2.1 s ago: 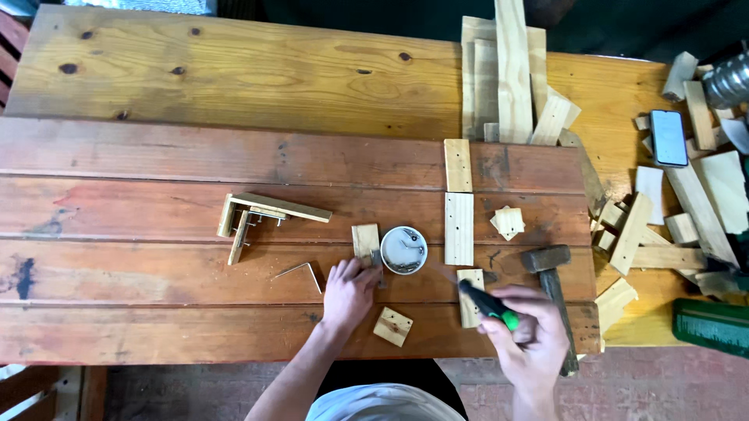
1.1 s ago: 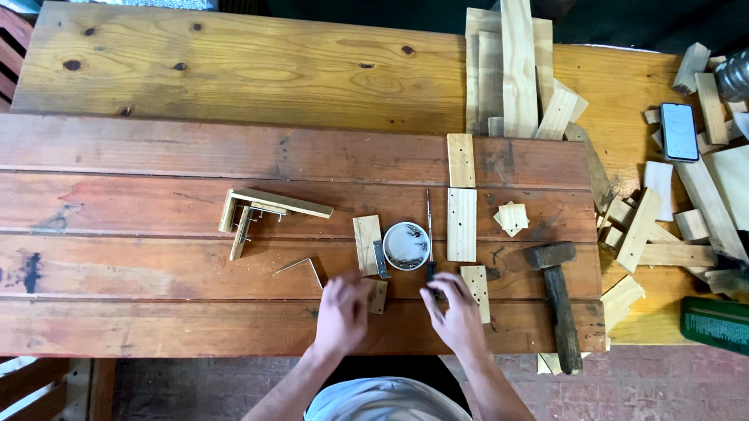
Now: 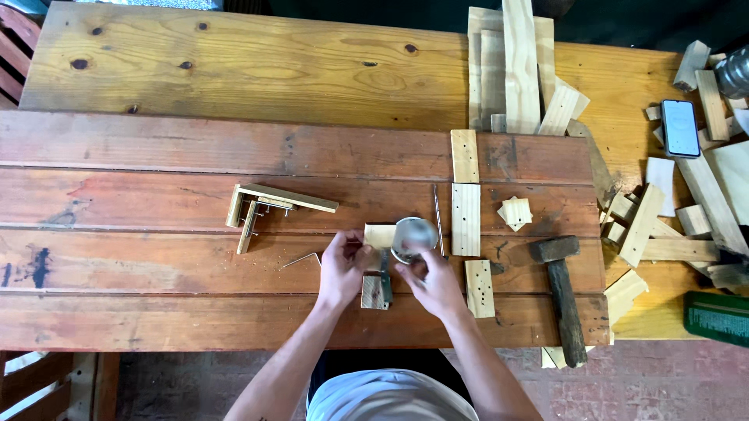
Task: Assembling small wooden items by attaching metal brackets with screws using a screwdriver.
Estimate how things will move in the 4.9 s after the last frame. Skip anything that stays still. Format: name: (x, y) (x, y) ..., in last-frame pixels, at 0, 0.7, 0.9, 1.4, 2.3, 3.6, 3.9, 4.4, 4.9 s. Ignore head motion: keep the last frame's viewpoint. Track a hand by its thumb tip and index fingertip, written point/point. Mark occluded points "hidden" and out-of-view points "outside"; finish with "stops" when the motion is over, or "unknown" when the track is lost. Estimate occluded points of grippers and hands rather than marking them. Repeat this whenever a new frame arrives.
wooden plank with metal bracket: (382, 237) (389, 265) (386, 259) (382, 256) (379, 257) (382, 251) stops
small square wooden block: (374, 292) (374, 285) (374, 276) (373, 273) (375, 274) (377, 268) stops
left hand: (368, 248)/(367, 238) (376, 301)/(378, 288) (378, 291)/(378, 281) (380, 289)/(377, 278) (385, 289)/(384, 278) (387, 284)/(387, 271) (389, 282)/(387, 275) (389, 284)/(387, 276) (392, 283)/(389, 281)
right hand: (400, 263)/(403, 250) (396, 273)/(392, 256) (392, 265)/(389, 254) (388, 259)/(383, 249) (419, 251)/(414, 245) (400, 274)/(397, 264) (394, 281)/(391, 283) (395, 283)/(389, 286) (442, 286)/(458, 265)

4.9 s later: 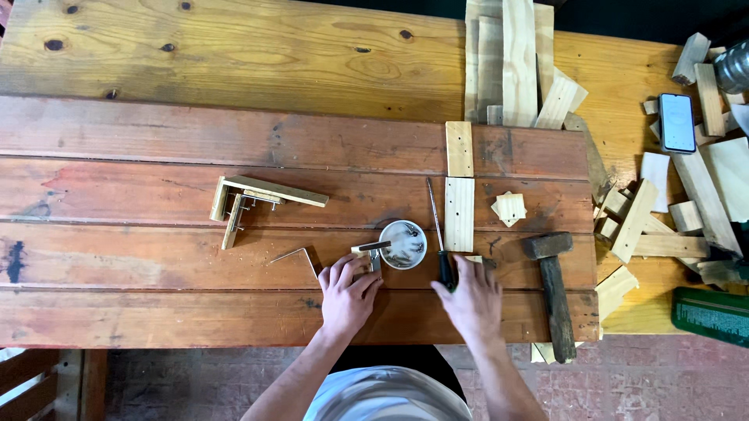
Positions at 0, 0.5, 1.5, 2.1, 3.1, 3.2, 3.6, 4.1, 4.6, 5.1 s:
screwdriver with black and green handle: (441, 248) (489, 298) (419, 320) (418, 325) (412, 324) (409, 319) (415, 323) (409, 325) (405, 324) (414, 319)
right hand: (433, 282)/(449, 261) (499, 303)/(515, 287) (434, 337)/(435, 313) (435, 340)/(434, 316) (433, 337)/(422, 319) (423, 339)/(428, 328) (426, 341)/(427, 322) (417, 354)/(438, 333) (418, 350)/(437, 337) (409, 341)/(435, 321)

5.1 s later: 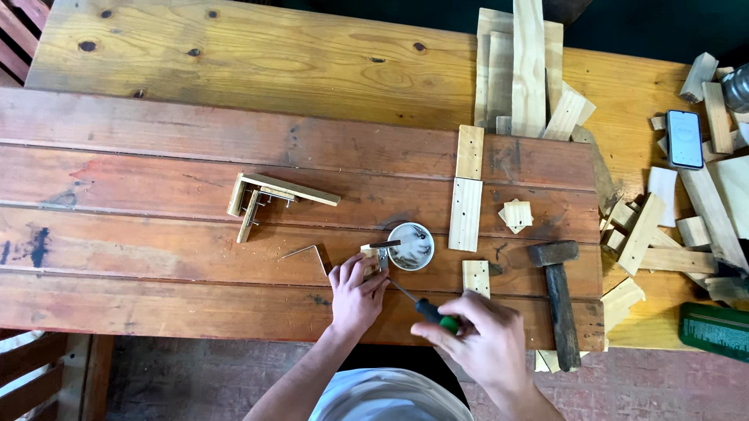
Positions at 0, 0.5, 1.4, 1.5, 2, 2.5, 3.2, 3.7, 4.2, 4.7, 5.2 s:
screwdriver with black and green handle: (424, 306) (431, 290) (435, 285) (429, 278) (383, 259) (387, 279) (447, 252) (451, 221) stops
right hand: (416, 334)/(442, 316) (423, 310)/(480, 312) (445, 297)/(436, 270) (440, 306)/(425, 280) (443, 326)/(427, 286) (391, 317)/(412, 290) (424, 308)/(428, 293) (426, 273)/(426, 264) (419, 263)/(413, 258) (406, 257)/(406, 250) (388, 258)/(395, 264)

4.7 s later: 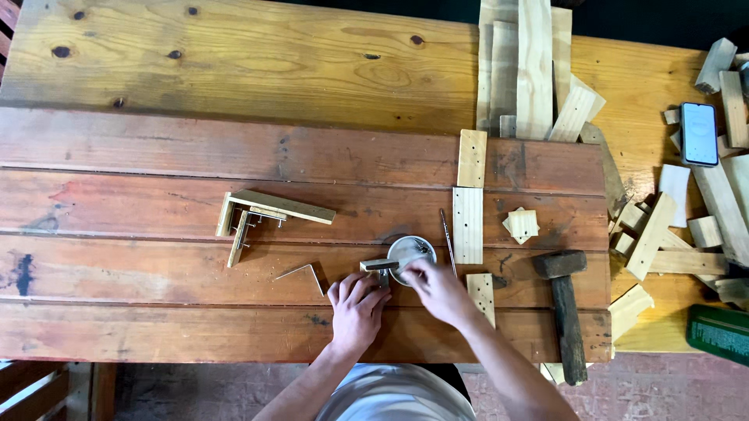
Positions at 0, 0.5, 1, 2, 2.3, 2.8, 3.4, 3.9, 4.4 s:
screwdriver with black and green handle: (451, 251) (451, 251) (451, 251) (456, 290) (486, 304) (457, 341) (440, 350) (422, 363) (423, 416)
left hand: (386, 294)/(387, 290) (391, 296)/(388, 289) (381, 291)/(383, 287) (389, 276)/(385, 274) stops
right hand: (405, 274)/(404, 266) (386, 273)/(394, 279) (386, 275)/(391, 275) (451, 320)/(470, 300) (498, 309)/(511, 292) (484, 340)/(493, 321) (466, 336)/(467, 319) (446, 334)/(463, 316) (434, 329)/(441, 304)

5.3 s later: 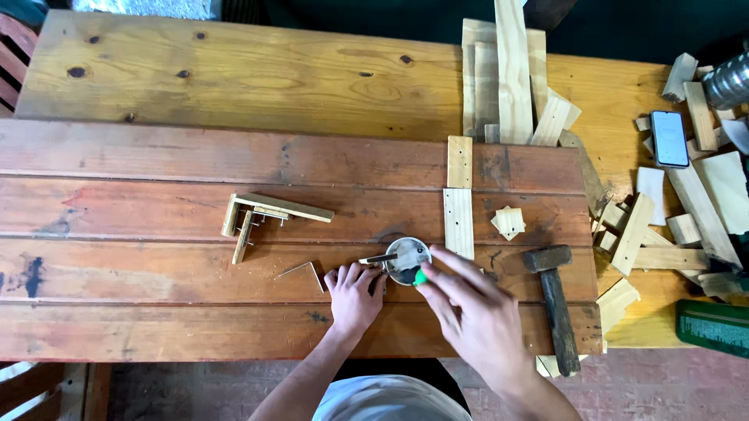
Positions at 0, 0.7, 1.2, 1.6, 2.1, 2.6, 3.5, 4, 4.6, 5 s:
screwdriver with black and green handle: (412, 276) (412, 278) (410, 275) (414, 270) (416, 262) (414, 272) (446, 272) (448, 262) stops
wooden plank with metal bracket: (378, 258) (379, 258) (378, 259) (378, 260) (378, 260) (379, 259) (380, 258) (382, 250) (333, 284) (274, 271)
small square wooden block: hidden hidden hidden hidden hidden hidden (374, 276) (367, 278) (359, 281) (308, 247)
left hand: (384, 273)/(379, 270) (385, 274)/(379, 271) (384, 274)/(379, 270) (384, 275)/(379, 270) (384, 274)/(379, 272) (385, 273)/(380, 271) (351, 271)/(357, 264) (393, 265)/(390, 254) (325, 293)/(323, 284) (267, 287)/(268, 272)
right hand: (418, 293)/(428, 270) (423, 299)/(425, 276) (422, 292)/(419, 268) (418, 285)/(430, 260) (430, 268)/(437, 252) (412, 285)/(435, 264) (444, 309)/(455, 295) (399, 300)/(405, 296) (368, 298)/(376, 291) (325, 261)/(324, 250)

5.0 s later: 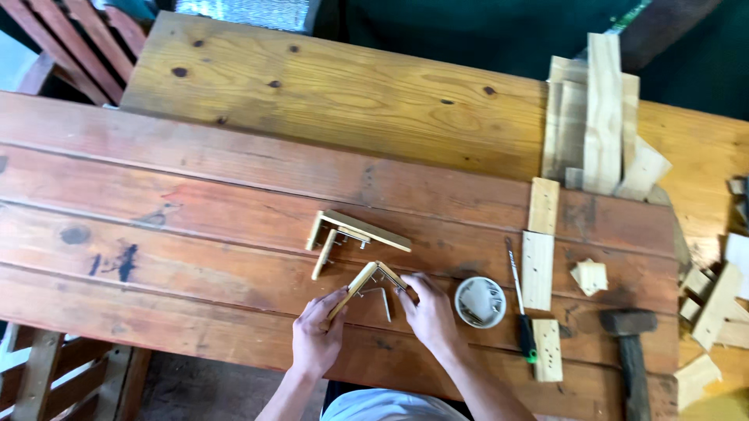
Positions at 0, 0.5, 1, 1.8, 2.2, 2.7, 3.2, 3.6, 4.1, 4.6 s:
wooden plank with metal bracket: (351, 292) (338, 268) (338, 280) stops
small square wooden block: (391, 276) (366, 253) stops
short wooden plank with several holes: (547, 350) (547, 350) (547, 350) (545, 349) (522, 352) (436, 349) (440, 355) stops
wide pale wooden plank with holes: (537, 270) (537, 270) (537, 270) (537, 270) (537, 270) (537, 270) (537, 270) (539, 271) (550, 296) (560, 293)
left hand: (344, 308)/(348, 294) (328, 296)/(330, 281) (397, 333)/(400, 318) (540, 403)/(532, 367) (514, 408)/(509, 377) (423, 389)/(423, 371) (489, 318)/(493, 310) (528, 263)/(527, 248) (547, 282)/(556, 257) (537, 273)/(521, 271)
right hand: (399, 289)/(400, 278) (380, 267)/(378, 248) (448, 310)/(458, 296) (556, 373)/(562, 360) (547, 384)/(544, 368) (455, 377)/(451, 362) (532, 352)/(530, 345) (541, 318)/(539, 306) (553, 336)/(550, 332) (623, 326)/(607, 317)

